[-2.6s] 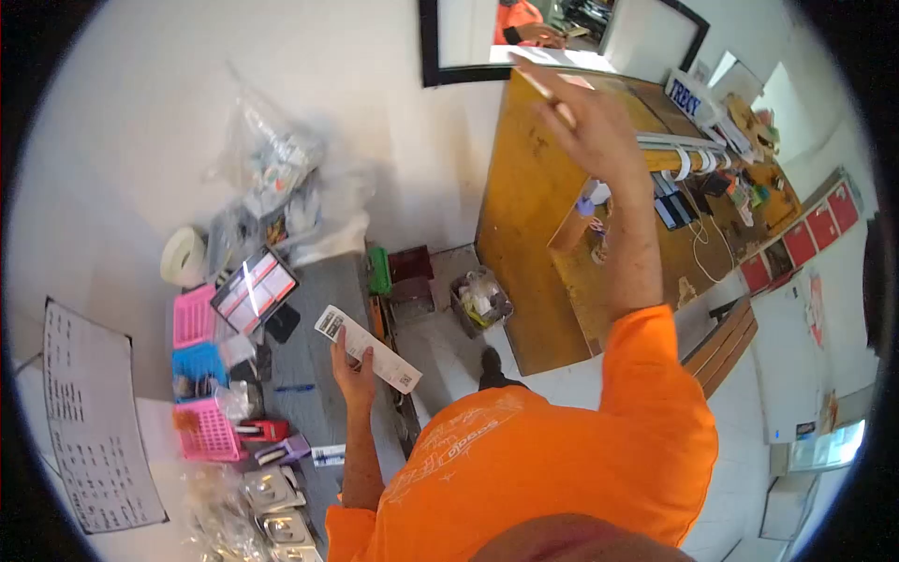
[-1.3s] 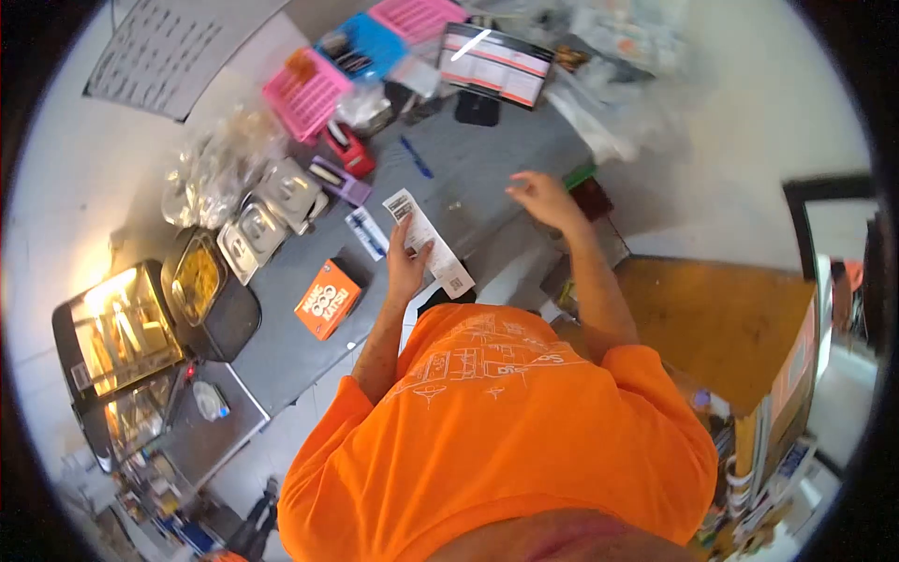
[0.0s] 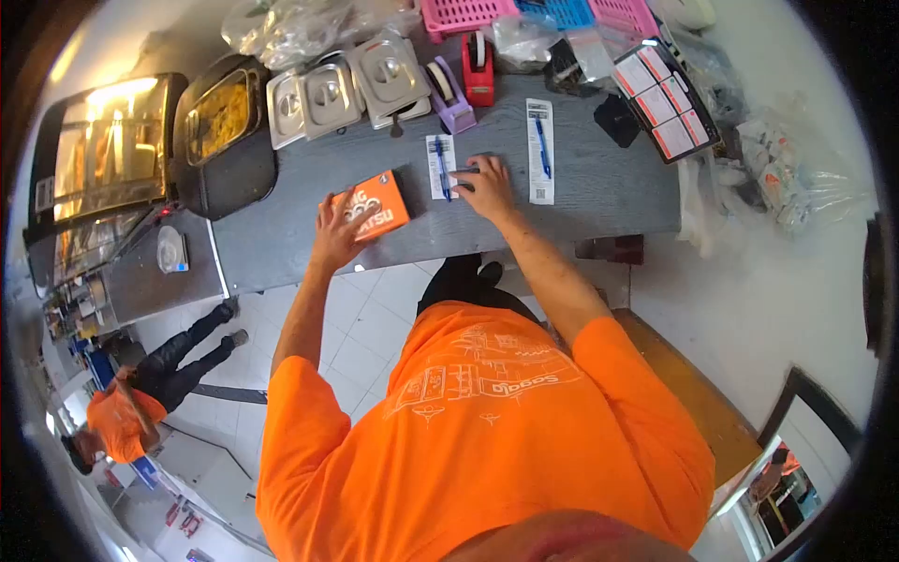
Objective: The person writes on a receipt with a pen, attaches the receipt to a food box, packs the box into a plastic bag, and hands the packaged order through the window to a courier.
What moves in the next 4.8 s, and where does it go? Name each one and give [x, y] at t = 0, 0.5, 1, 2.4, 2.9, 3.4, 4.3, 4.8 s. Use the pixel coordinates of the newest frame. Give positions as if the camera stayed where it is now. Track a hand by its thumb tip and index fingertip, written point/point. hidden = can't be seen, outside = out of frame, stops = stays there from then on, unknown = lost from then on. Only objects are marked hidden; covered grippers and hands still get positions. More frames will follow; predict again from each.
orange food box: [374, 208] [360, 208] [338, 199] [370, 198] [468, 305] [613, 526] [451, 233] [490, 273]
short white receipt: [441, 167] [445, 166] [359, 193] [369, 192] [454, 252] [628, 466] [438, 208] [464, 236]
left hand: [365, 248]/[377, 208] [394, 225]/[369, 193] [374, 224]/[364, 201] [374, 221]/[364, 194] [448, 285]/[451, 262] [594, 471]/[624, 467] [440, 241]/[432, 201] [519, 279]/[524, 243]
right hand: [459, 187]/[459, 176] [447, 176]/[452, 175] [390, 208]/[389, 201] [371, 216]/[383, 225] [514, 327]/[533, 313] outside [667, 527]/[653, 523] [663, 554]/[659, 548]

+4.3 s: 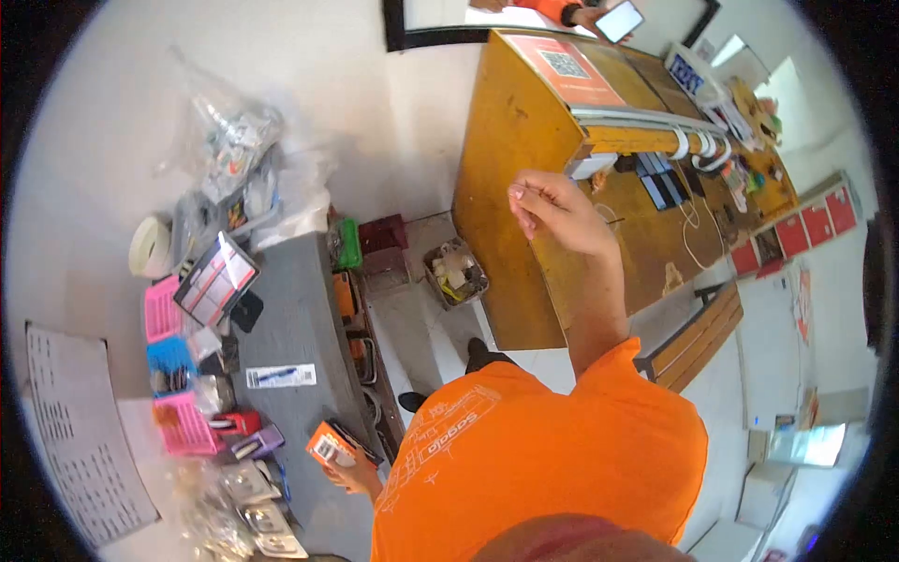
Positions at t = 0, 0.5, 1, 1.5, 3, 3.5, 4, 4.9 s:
orange food box: [339, 448] [339, 437] [344, 430] [345, 436] [334, 439] [338, 441] [323, 438] [325, 436]
short white receipt: [333, 451] [335, 441] [342, 434] [339, 439] [332, 442] [338, 444] [324, 439] [328, 435]
left hand: [357, 449]/[325, 457] [370, 388]/[337, 392] [374, 371]/[343, 374] [369, 375]/[343, 378] [345, 443]/[333, 444] [356, 446]/[336, 442] [341, 442]/[322, 438] [345, 439]/[321, 438]
right hand: [515, 191]/[520, 212] [618, 118]/[611, 131] [621, 86]/[613, 98] [607, 70]/[603, 78] [459, 171]/[461, 185] [267, 412]/[270, 411] [257, 444]/[261, 438] [310, 427]/[309, 409]

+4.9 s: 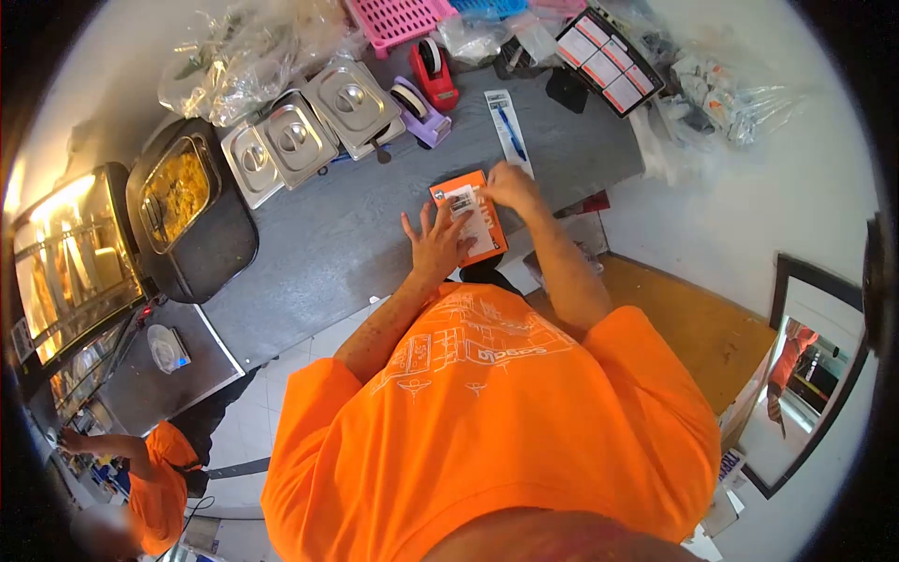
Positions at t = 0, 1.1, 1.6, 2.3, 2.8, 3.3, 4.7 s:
orange food box: [469, 218] [471, 218] [484, 244] [648, 404] [641, 388] [560, 307] [723, 461]
short white receipt: [469, 219] [470, 218] [471, 237] [648, 395] [638, 381] [557, 298] [726, 460]
left hand: [471, 243]/[467, 213] [476, 254]/[460, 201] [488, 246]/[477, 226] [655, 409]/[651, 397] [649, 395]/[644, 379] [568, 314]/[563, 294] [740, 464]/[755, 434]
right hand: [474, 195]/[490, 187] [488, 255]/[506, 260] [510, 281]/[513, 258] [709, 525]/[699, 523] [754, 476]/[746, 481] [754, 443]/[746, 450] [716, 485]/[725, 459]

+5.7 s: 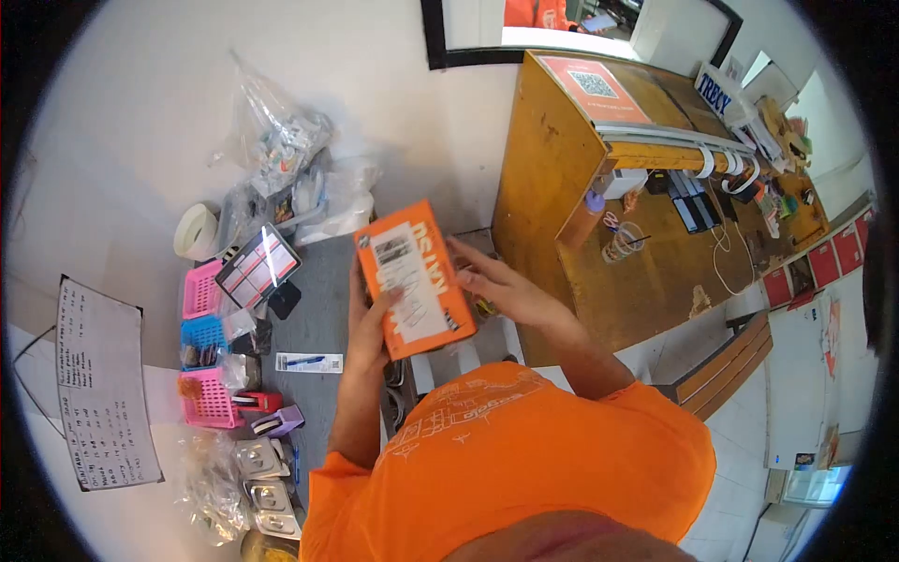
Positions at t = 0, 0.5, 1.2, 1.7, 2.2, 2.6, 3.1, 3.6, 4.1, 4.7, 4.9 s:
orange food box: [414, 280] [361, 419] [349, 432] [338, 433] stops
short white receipt: [409, 282] [357, 420] [344, 437] [333, 436] [331, 437] [331, 437] [331, 437] [337, 442] [337, 445] [336, 440] [335, 434]
small clear plastic packet: hidden hidden [236, 328] [236, 328] [308, 400] [308, 419] hidden hidden hidden hidden hidden
left hand: [399, 294]/[363, 252] [353, 426]/[321, 418] [364, 424]/[326, 448] [359, 437]/[335, 452] [288, 436]/[283, 433] [323, 451]/[319, 447] [331, 440]/[326, 441] [334, 443]/[327, 442] [364, 453]/[367, 457] [371, 455]/[375, 452] [372, 450]/[375, 449]
right hand: [460, 276]/[454, 242] [383, 358]/[379, 343] [275, 340]/[273, 339] [220, 367]/[215, 362] [271, 406]/[268, 405] [288, 427]/[282, 428] [327, 440]/[318, 440] [331, 439]/[316, 445] [337, 439]/[325, 447] [335, 436]/[304, 428] [334, 435]/[304, 412]

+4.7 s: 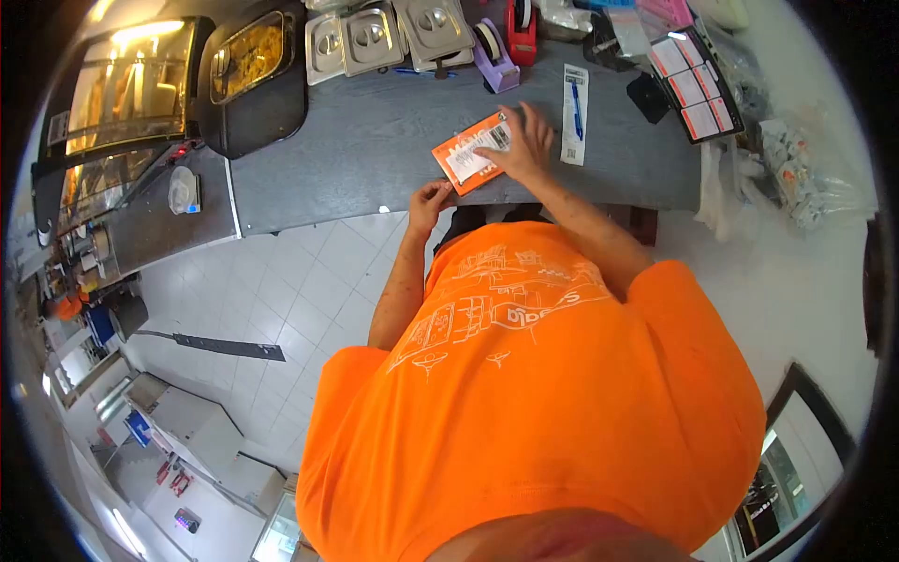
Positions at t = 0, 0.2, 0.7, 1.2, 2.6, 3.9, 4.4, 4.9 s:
orange food box: [476, 152] [482, 148] [492, 151] [509, 145] [499, 138] stops
short white receipt: [478, 152] [484, 147] [491, 151] [514, 142] [500, 139] stops
clear plastic carrier bag: hidden hidden hidden [730, 215] [731, 212] [751, 231] [794, 191] [740, 214]
left hand: [451, 187]/[453, 190] [456, 185]/[456, 187] [487, 197]/[472, 170] [544, 157]/[541, 134] [699, 202]/[701, 193] [791, 239]/[792, 234] [819, 153]/[818, 144] [751, 230]/[750, 227]
right hand: [484, 152]/[498, 112] [486, 150]/[518, 110] [579, 149]/[585, 139] [735, 241]/[736, 240] [770, 245]/[769, 242] [761, 230]/[765, 230] [757, 236]/[766, 235] [750, 258]/[743, 244]

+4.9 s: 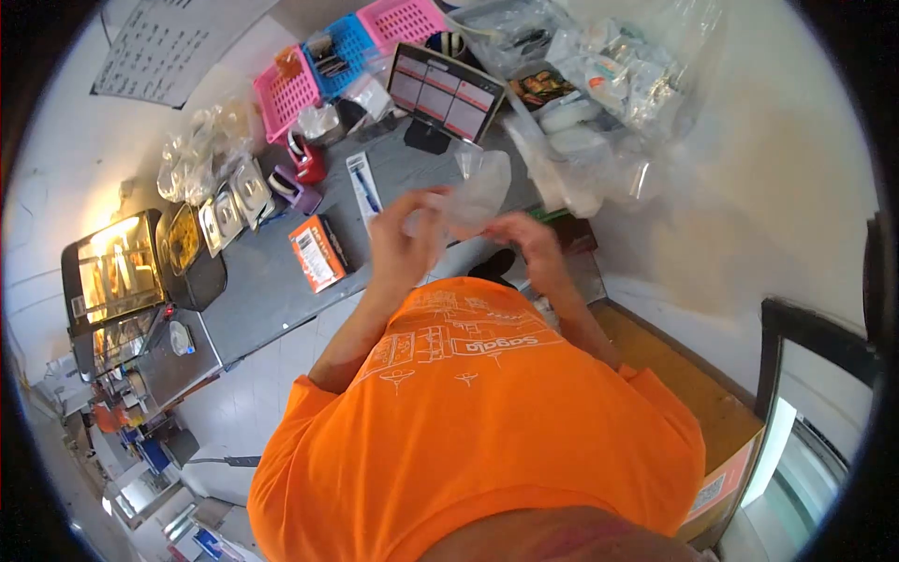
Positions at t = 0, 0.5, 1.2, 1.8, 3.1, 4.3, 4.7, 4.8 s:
clear plastic carrier bag: [466, 197] [353, 336] [374, 403] [465, 436] [463, 426] [299, 353] [258, 332] [277, 332]
left hand: [435, 217]/[438, 214] [336, 352]/[326, 317] [292, 323]/[309, 306] [431, 394]/[446, 385] [399, 404]/[409, 393] [272, 364]/[261, 367] [234, 342]/[233, 338] [260, 350]/[262, 346]
right hand: [526, 230]/[516, 219] [354, 349]/[330, 331] [392, 415]/[405, 398] [530, 510]/[554, 505] [531, 453]/[532, 445] [327, 372]/[341, 376] [281, 337]/[284, 340] [287, 332]/[285, 329]

